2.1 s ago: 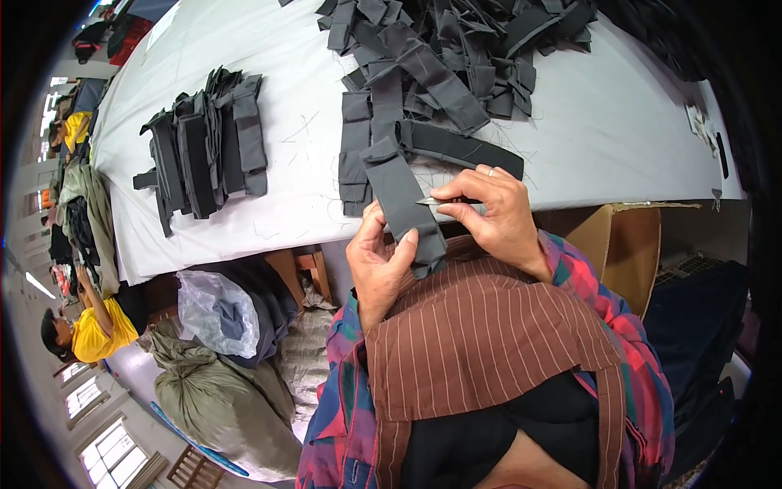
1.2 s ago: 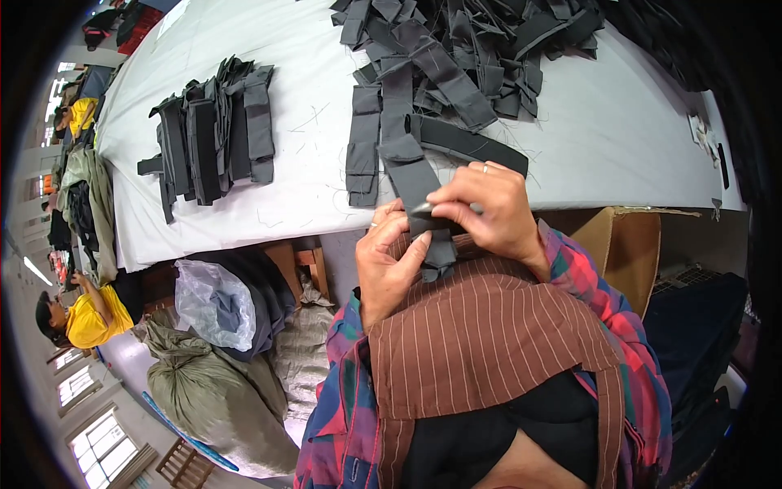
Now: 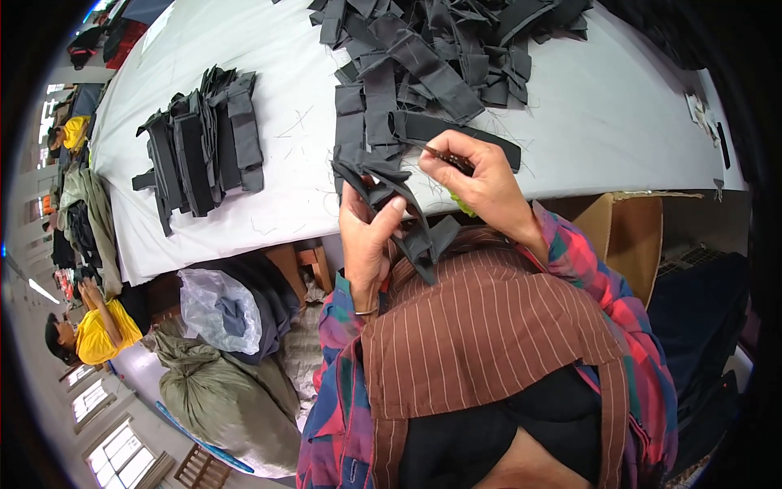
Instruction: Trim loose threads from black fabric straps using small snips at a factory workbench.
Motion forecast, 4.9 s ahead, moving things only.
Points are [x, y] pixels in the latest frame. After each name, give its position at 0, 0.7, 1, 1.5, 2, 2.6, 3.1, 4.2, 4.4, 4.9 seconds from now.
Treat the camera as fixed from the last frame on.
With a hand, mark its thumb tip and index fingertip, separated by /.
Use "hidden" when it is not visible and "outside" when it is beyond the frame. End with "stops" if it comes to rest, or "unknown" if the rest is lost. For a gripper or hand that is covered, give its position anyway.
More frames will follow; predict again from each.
thread snips with green ribbon: [450, 160] [454, 180] [460, 186] [455, 192] [451, 190] [454, 183] hidden hidden hidden [456, 176]
black fabric strap: [393, 205] [402, 175] [409, 174] [411, 176] [412, 175] [408, 177] [407, 177] [407, 177] [408, 177] [403, 203]
left hand: [403, 199]/[384, 171] [410, 174]/[394, 149] [421, 175]/[397, 147] [422, 175]/[401, 153] [423, 174]/[400, 152] [415, 179]/[396, 153] [412, 180]/[395, 156] [410, 178]/[394, 152] [409, 178]/[393, 152] [386, 188]/[386, 167]
right hand: [424, 168]/[427, 163] [446, 193]/[446, 171] [460, 193]/[457, 178] [456, 196]/[455, 185] [462, 191]/[454, 185] [459, 188]/[457, 180] [443, 190]/[436, 186] [441, 190]/[432, 188] [440, 191]/[431, 189] [456, 181]/[446, 170]

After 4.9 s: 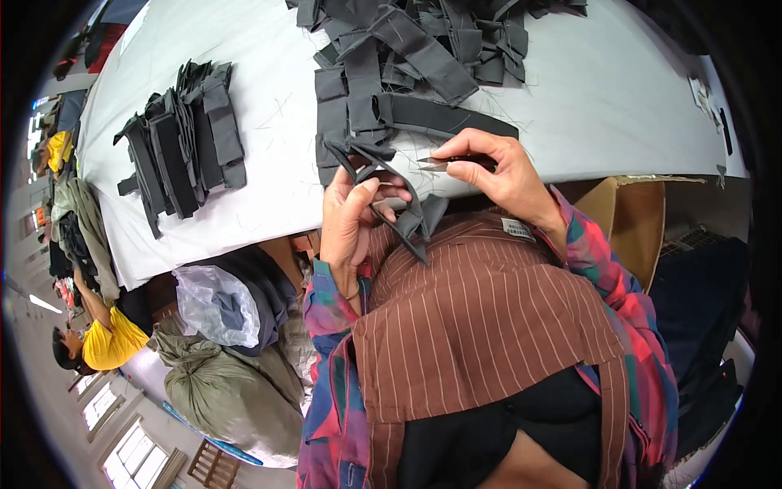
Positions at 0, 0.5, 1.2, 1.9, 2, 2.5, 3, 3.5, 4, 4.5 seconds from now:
thread snips with green ribbon: [450, 163] [441, 203] [494, 127] [488, 147] [483, 154] [442, 164] [423, 173] [422, 108] [465, 97] [457, 165]
black fabric strap: [391, 196] [371, 196] [130, 171] [171, 167] stops
black fabric strap: [447, 119] [447, 119] [448, 121] [425, 139] [414, 147] [382, 182] [393, 190] [424, 188] [377, 125] [346, 141]
left hand: [374, 177]/[373, 153] [366, 175]/[358, 147] [142, 157]/[114, 158] [399, 190]/[402, 165] [406, 162]/[411, 142] [362, 170]/[376, 137] [370, 176]/[390, 141] [432, 197]/[437, 194] [436, 186]/[432, 154] [382, 167]/[349, 117]
right hand: [449, 168]/[439, 156] [431, 214]/[414, 198] [483, 142]/[481, 114] [469, 153]/[469, 142] [458, 161]/[456, 149] [436, 175]/[428, 149] [425, 178]/[415, 161] [412, 124]/[413, 100] [449, 99]/[453, 114] [427, 173]/[430, 155]

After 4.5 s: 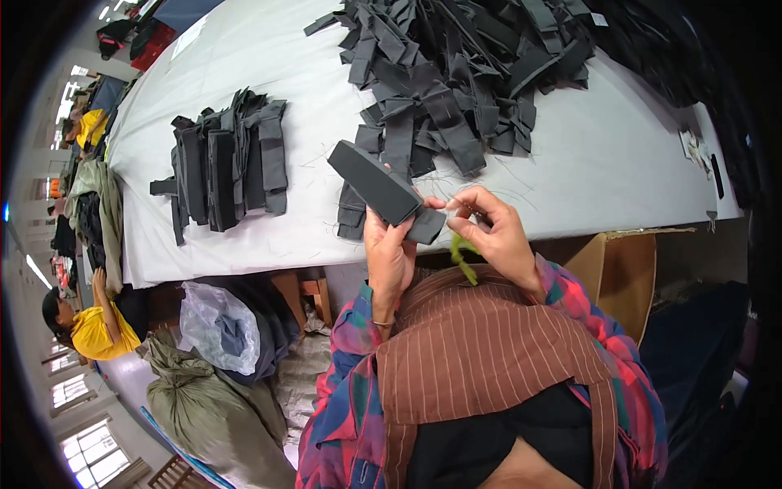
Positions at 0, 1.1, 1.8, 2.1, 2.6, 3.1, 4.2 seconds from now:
thread snips with green ribbon: [472, 215] [446, 187] [451, 193] [427, 209] [440, 226] [457, 159] [433, 215]
black fabric strap: [385, 189] [388, 198] [399, 196] [402, 196] [402, 210] [421, 210] [411, 230]
left hand: [414, 212]/[390, 169] [411, 226]/[401, 185] [418, 236]/[416, 201] [424, 234]/[420, 207] [425, 235]/[422, 208] [406, 243]/[407, 233] [406, 232]/[405, 225]
right hand: [448, 220]/[451, 206] [445, 192]/[441, 178] [442, 195]/[443, 187] [427, 214]/[424, 202] [436, 228]/[421, 212] [434, 172]/[432, 176] [435, 223]/[435, 212]

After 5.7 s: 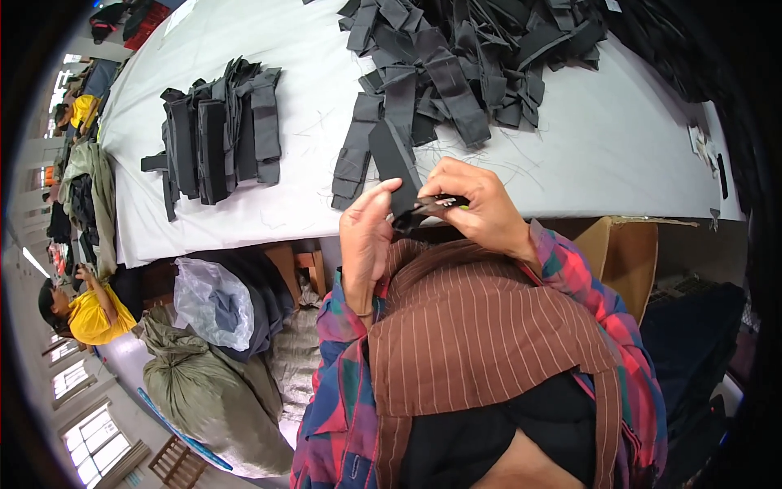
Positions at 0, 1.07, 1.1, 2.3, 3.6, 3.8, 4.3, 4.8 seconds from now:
thread snips with green ribbon: [440, 203] [456, 209] [456, 209] [436, 217] [456, 195] [469, 162] [451, 144] [440, 153]
black fabric strap: [401, 177] [401, 177] [401, 177] [371, 171] [386, 180] [431, 199] [429, 209] [432, 207]
left hand: [386, 198]/[396, 178] [405, 201]/[403, 181] [405, 202]/[404, 182] [394, 187]/[387, 172] [384, 185]/[386, 170] [405, 193]/[408, 176] [407, 171]/[416, 151] [417, 168]/[426, 155]
right hand: [435, 207]/[427, 198] [454, 215]/[454, 203] [454, 215]/[455, 204] [436, 227]/[434, 210] [445, 194]/[439, 178] [445, 164]/[454, 156] [449, 156]/[446, 133] [446, 157]/[442, 144]

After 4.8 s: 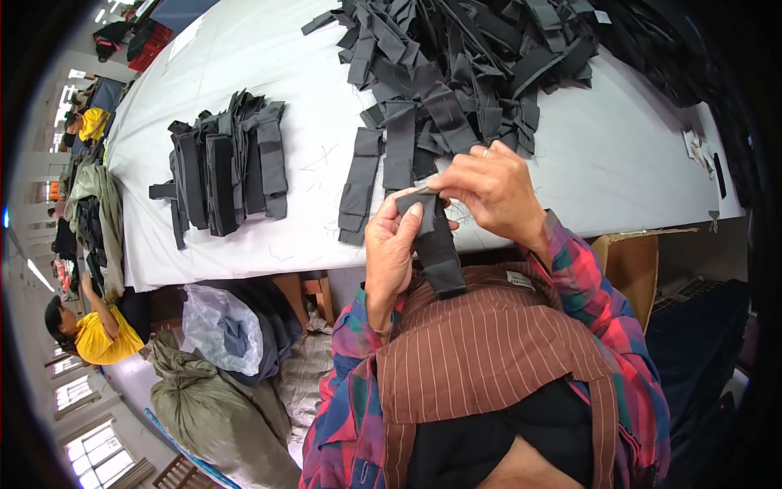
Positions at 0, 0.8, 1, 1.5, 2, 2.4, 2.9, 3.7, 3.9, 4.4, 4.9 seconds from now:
thread snips with green ribbon: [440, 189] [438, 216] [436, 216] [440, 213] [442, 197] [437, 203] [439, 232] [441, 249] [456, 249] [452, 199] [448, 250]
black fabric strap: [434, 241] [420, 234] [420, 233] [423, 235] [434, 251] [438, 263] [439, 280] [441, 292] [437, 278] [443, 264] [435, 261]
left hand: [418, 204]/[426, 191] [399, 194]/[404, 181] [399, 194]/[402, 181] [404, 197]/[414, 190] [438, 228]/[430, 190] [429, 231]/[424, 198] [428, 248]/[418, 204] [428, 258]/[426, 215] [399, 232]/[416, 219] [415, 209]/[439, 202] [404, 210]/[430, 217]
right hand: [445, 193]/[441, 182] [441, 223]/[434, 208] [439, 223]/[432, 209] [444, 217]/[439, 204] [432, 211]/[425, 189] [429, 214]/[423, 193] [439, 237]/[433, 222] [443, 247]/[435, 237] [443, 268]/[435, 244] [448, 214]/[446, 199] [450, 256]/[449, 244]

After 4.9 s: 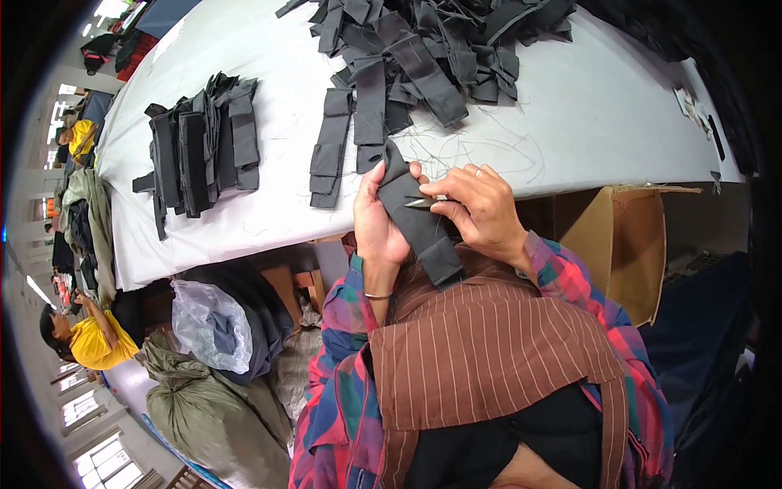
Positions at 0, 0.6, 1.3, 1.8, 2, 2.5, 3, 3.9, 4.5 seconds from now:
thread snips with green ribbon: [430, 202] [420, 212] [416, 219] [436, 158] [450, 193] [453, 229] [522, 209] [440, 212] [454, 175]
black fabric strap: [418, 218] [412, 221] [414, 225] [430, 235] [424, 224] [403, 227] [386, 162] [381, 180] [401, 198]
left hand: [379, 164]/[408, 168] [375, 168]/[395, 167] [375, 174]/[393, 171] [429, 193]/[425, 174] [436, 232]/[430, 205] [401, 215]/[390, 197] [383, 225]/[394, 226] [422, 232]/[434, 207] [396, 208]/[373, 188]
right hand: [433, 209]/[431, 193] [426, 220]/[424, 204] [420, 225]/[417, 209] [421, 176]/[418, 166] [430, 203]/[434, 200] [430, 248]/[435, 239] [470, 212]/[460, 222] [434, 217]/[413, 189] [434, 184]/[440, 185]

